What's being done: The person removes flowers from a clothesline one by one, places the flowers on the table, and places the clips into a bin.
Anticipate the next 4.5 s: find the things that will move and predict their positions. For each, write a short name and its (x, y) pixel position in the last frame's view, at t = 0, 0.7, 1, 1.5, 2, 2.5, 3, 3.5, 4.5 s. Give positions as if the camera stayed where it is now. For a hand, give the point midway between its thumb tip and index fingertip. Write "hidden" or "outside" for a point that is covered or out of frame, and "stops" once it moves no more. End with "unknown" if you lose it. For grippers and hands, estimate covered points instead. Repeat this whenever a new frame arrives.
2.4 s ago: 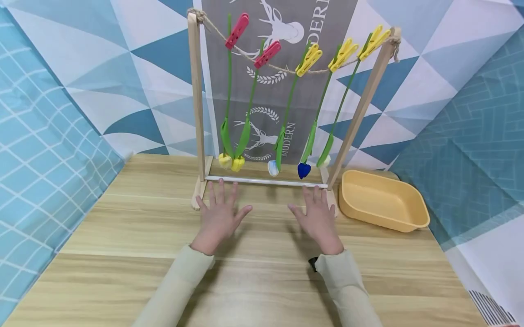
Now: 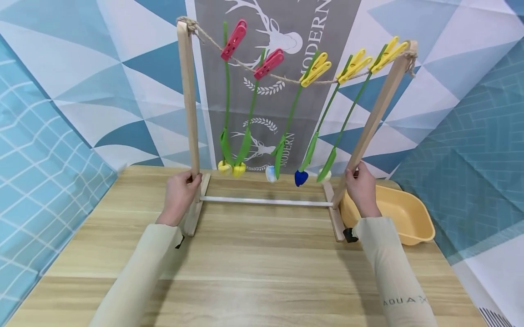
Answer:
left hand: (194, 179) (194, 180) (194, 178) (189, 179) (193, 181) (198, 175) (202, 163) (212, 149) (216, 125)
right hand: (347, 166) (346, 169) (348, 167) (355, 168) (354, 168) (344, 165) (330, 160) (308, 148) (273, 104)

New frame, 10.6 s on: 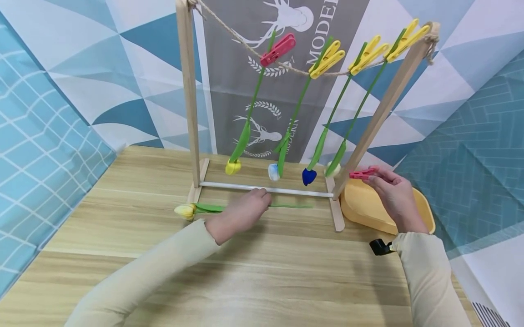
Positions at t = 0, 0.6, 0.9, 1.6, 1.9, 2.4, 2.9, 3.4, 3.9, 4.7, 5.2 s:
pale yellow tulip: (244, 208) (246, 212) (248, 214) stops
red clothespin: (363, 174) (372, 184) (372, 186) (364, 194) (358, 197) (357, 200) (356, 203) stops
left hand: (262, 208) (267, 212) (267, 217) (267, 219) stops
right hand: (365, 173) (375, 183) (375, 185) (364, 194) (360, 197) (356, 200) (355, 206) (355, 208) (355, 209) (354, 210) (355, 202)

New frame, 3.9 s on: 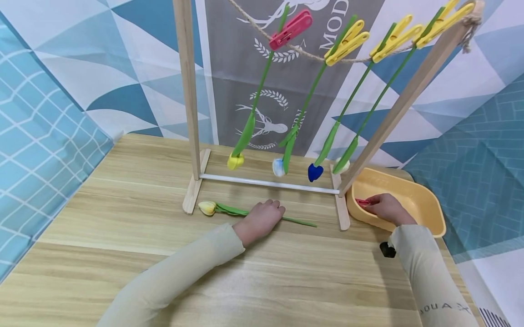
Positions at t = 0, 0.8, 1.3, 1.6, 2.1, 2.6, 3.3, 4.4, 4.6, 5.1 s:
left hand: (271, 217) (270, 219) (270, 218) (268, 218) (262, 212) (256, 202) (244, 183) (230, 150) (231, 143) (232, 126)
right hand: (362, 209) (361, 209) (364, 200) (362, 195) (360, 192) (350, 189) (335, 182) (321, 164) (321, 156) (314, 134)

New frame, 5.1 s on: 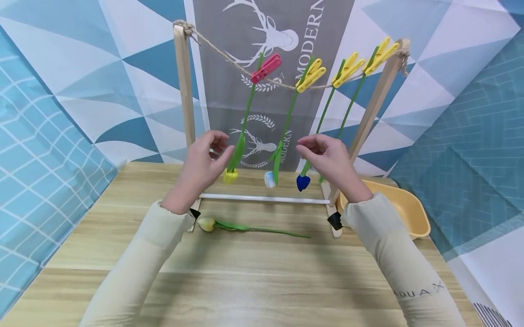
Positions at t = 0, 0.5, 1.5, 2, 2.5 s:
left hand: (225, 144) (231, 126) (245, 109) stops
right hand: (294, 147) (284, 120) (267, 59) stops

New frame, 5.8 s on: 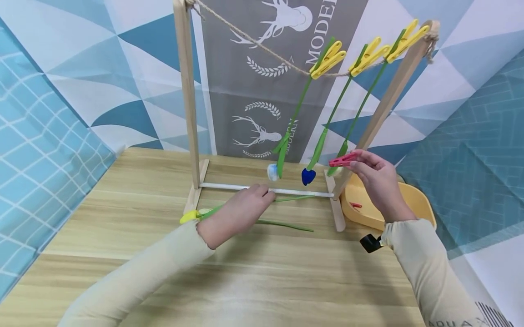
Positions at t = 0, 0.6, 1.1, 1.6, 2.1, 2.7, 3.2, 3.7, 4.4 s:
bright yellow tulip: (247, 205) (248, 221) (249, 229) (250, 232) (250, 234) (249, 235) stops
red clothespin: (343, 160) (357, 176) (367, 183) (368, 187) (359, 191) (354, 194) stops
left hand: (260, 202) (264, 223) (269, 232) (270, 235) (272, 237) (270, 239) (267, 238) stops
right hand: (347, 157) (361, 174) (371, 182) (374, 184) (363, 188) (356, 192) (354, 198) (354, 201) (358, 195)

